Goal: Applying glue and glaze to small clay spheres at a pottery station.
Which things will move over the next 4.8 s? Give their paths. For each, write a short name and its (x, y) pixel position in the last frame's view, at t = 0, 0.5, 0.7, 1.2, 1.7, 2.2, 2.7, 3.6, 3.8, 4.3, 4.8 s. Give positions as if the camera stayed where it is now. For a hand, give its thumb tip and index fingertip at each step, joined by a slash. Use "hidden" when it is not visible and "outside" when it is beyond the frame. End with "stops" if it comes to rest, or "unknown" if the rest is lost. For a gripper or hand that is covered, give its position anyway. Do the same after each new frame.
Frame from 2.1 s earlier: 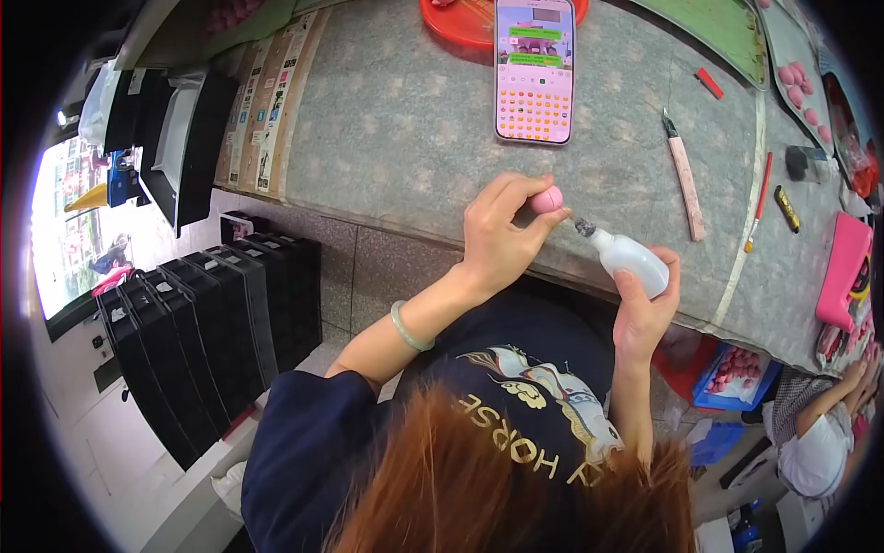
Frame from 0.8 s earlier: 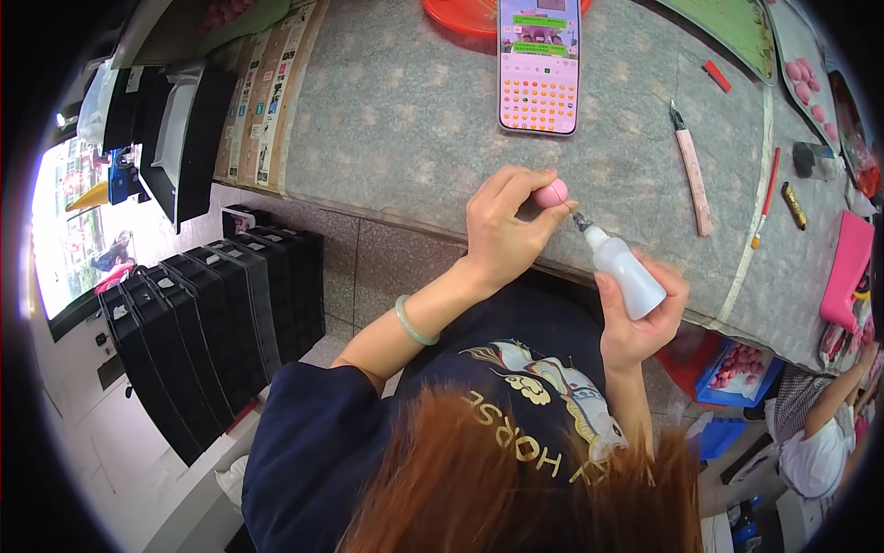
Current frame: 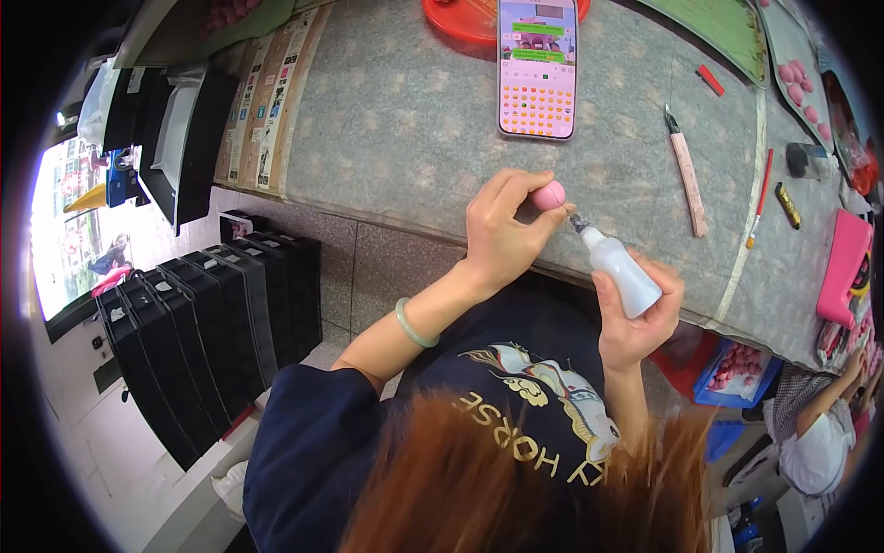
pink clay ball: (548, 195) (573, 220) (574, 235) (574, 220) (573, 226) (553, 209) (531, 200) (541, 211) stops
white plastic glue bottle: (623, 272) (694, 278) (698, 284) (702, 287) (695, 283) (708, 272) (799, 250) (809, 257) stops
gold lighter: (787, 206) (787, 206) (787, 206) (787, 206) (787, 206) (787, 206) (787, 206) (779, 236) (783, 258) (826, 299) (824, 292)
left hand: (566, 208)/(550, 177) (583, 237)/(593, 203) (577, 252)/(593, 222) (576, 240)/(592, 195) (583, 247)/(591, 197) (567, 232)/(566, 192) (550, 217)/(546, 182) (548, 226)/(554, 195) stops
right hand: (588, 275)/(637, 261) (704, 286)/(712, 270) (713, 297)/(716, 272) (717, 301)/(717, 272) (710, 296)/(711, 270) (701, 286)/(718, 267) (790, 241)/(802, 245) (772, 241)/(787, 229) (771, 259)/(783, 250) (843, 290)/(815, 300) (837, 281)/(815, 292)

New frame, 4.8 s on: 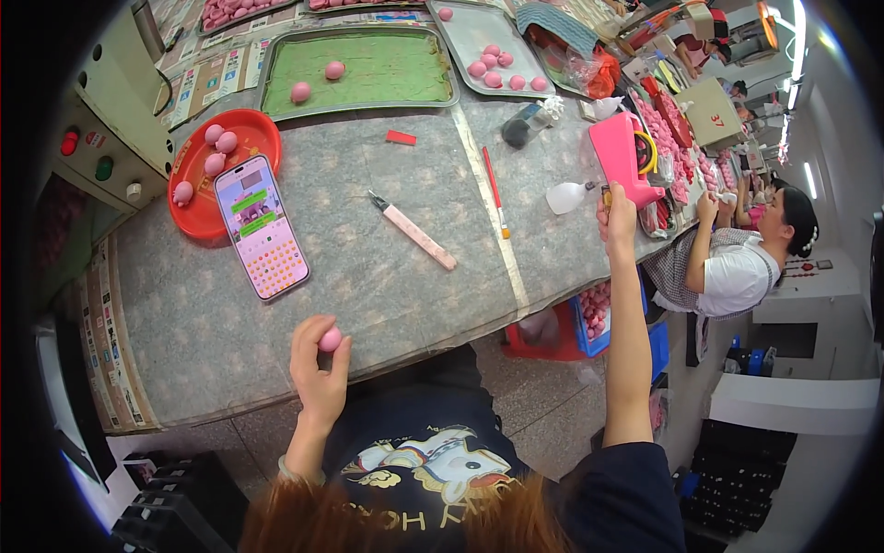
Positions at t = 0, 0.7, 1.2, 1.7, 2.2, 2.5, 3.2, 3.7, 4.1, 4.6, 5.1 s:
pink clay ball: (330, 339) (331, 338) (333, 339) (332, 339) (334, 341) (335, 340) (246, 267) (194, 214) (272, 312) (308, 329) (310, 329)
white plastic glue bottle: (566, 196) (566, 196) (566, 196) (566, 196) (566, 196) (566, 196) (566, 196) (566, 196) (566, 196) (590, 171) (604, 129)
gold lighter: (608, 202) (608, 199) (609, 199) (608, 200) (608, 200) (607, 201) (532, 190) (518, 195) stops

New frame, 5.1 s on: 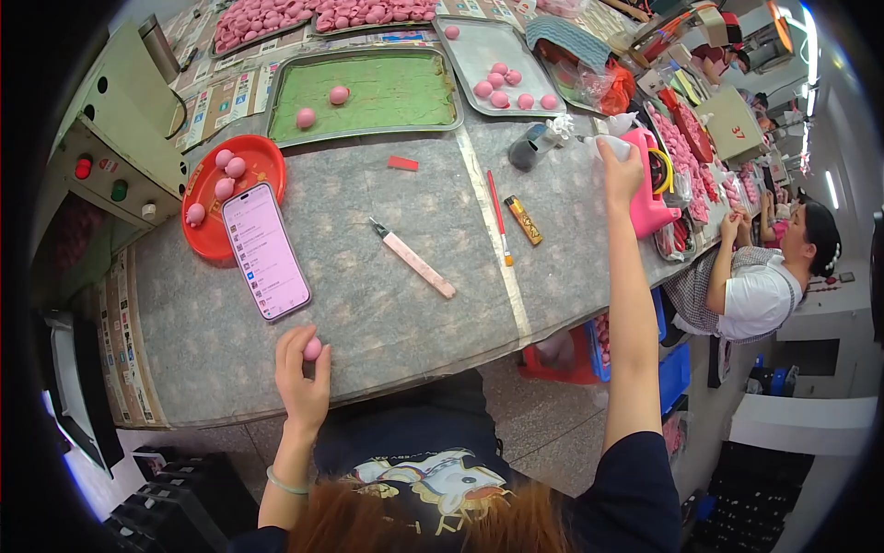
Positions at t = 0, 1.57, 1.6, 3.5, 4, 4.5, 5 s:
pink clay ball: (312, 348) (327, 339) (328, 339) (323, 340) (318, 335) (340, 354) (349, 367)
white plastic glue bottle: (613, 148) (412, 325) (412, 326) (384, 349) (394, 362) (480, 308) (568, 235)
left hand: (323, 352)/(311, 331) (346, 343)/(323, 323) (346, 342)/(324, 323) (339, 341)/(318, 325) (337, 339)/(313, 320) (350, 364)/(350, 331) (355, 377)/(361, 352)
right hand: (599, 141)/(618, 145) (449, 308)/(436, 293) (448, 309)/(435, 294) (405, 342)/(413, 323) (412, 359)/(430, 332) (506, 299)/(509, 275) (569, 227)/(584, 220)

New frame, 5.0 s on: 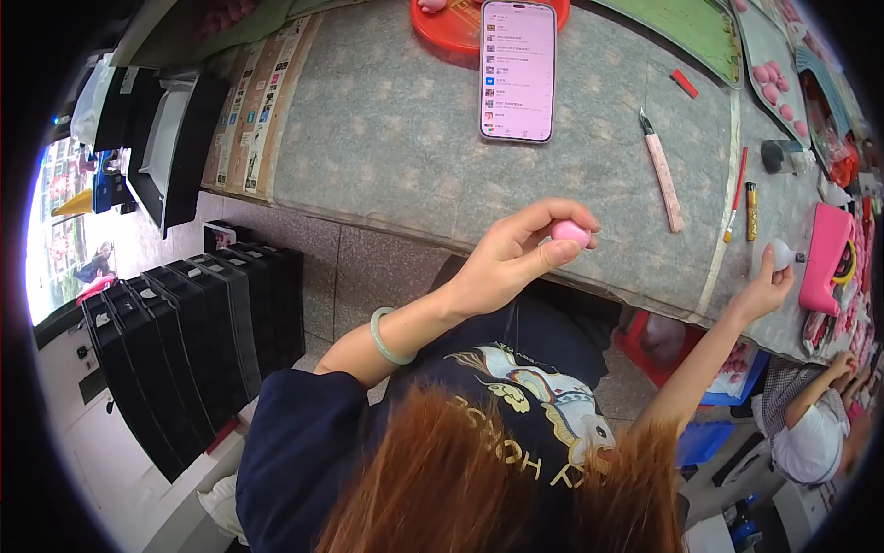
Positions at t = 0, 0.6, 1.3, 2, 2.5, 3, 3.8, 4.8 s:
pink clay ball: (569, 235) (558, 223) (556, 222) (444, 115) (517, 141) (566, 175) (548, 178) (553, 188)
smartphone: (518, 72) (518, 72) (518, 72) (518, 72) (581, 100) (649, 150) (740, 207) (739, 494)
left hand: (573, 249)/(589, 227) (562, 236)/(574, 217) (563, 232)/(571, 214) (447, 113)/(454, 101) (514, 137)/(527, 118) (596, 223)/(582, 148) (564, 194)/(566, 147) (582, 205)/(577, 165)
right hand: (772, 248)/(782, 253) (779, 258)/(792, 272) (670, 151)/(692, 130) (596, 71)/(578, 76) (639, 109)/(566, 90) (708, 194)/(632, 131) (773, 255)/(733, 175) (711, 528)/(796, 450)

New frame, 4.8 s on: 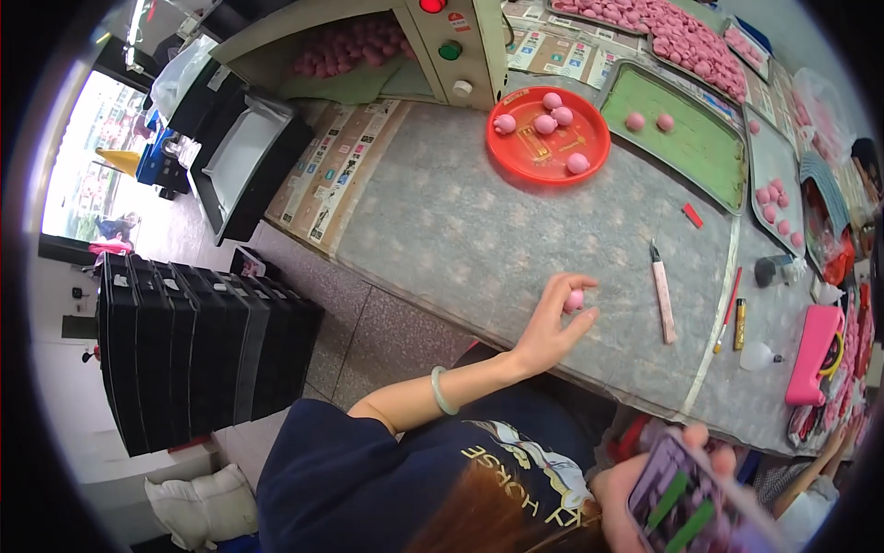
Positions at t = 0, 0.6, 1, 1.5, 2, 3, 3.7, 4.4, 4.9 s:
pink clay ball: (573, 300) (580, 313) (582, 314) (573, 303) (597, 283) (594, 299) (580, 296) (585, 308) (585, 309)
smartphone: (698, 509) (673, 527) (671, 527) (755, 467) (664, 306) (655, 295) (726, 471) (684, 521) (684, 521)
left hand: (594, 316)/(594, 284) (588, 318)/(594, 301) (589, 318)/(596, 301) (583, 306)/(588, 289) (616, 302)/(622, 268) (607, 327)/(615, 279) (604, 315)/(604, 282) (590, 315)/(601, 296) (591, 315)/(601, 298)

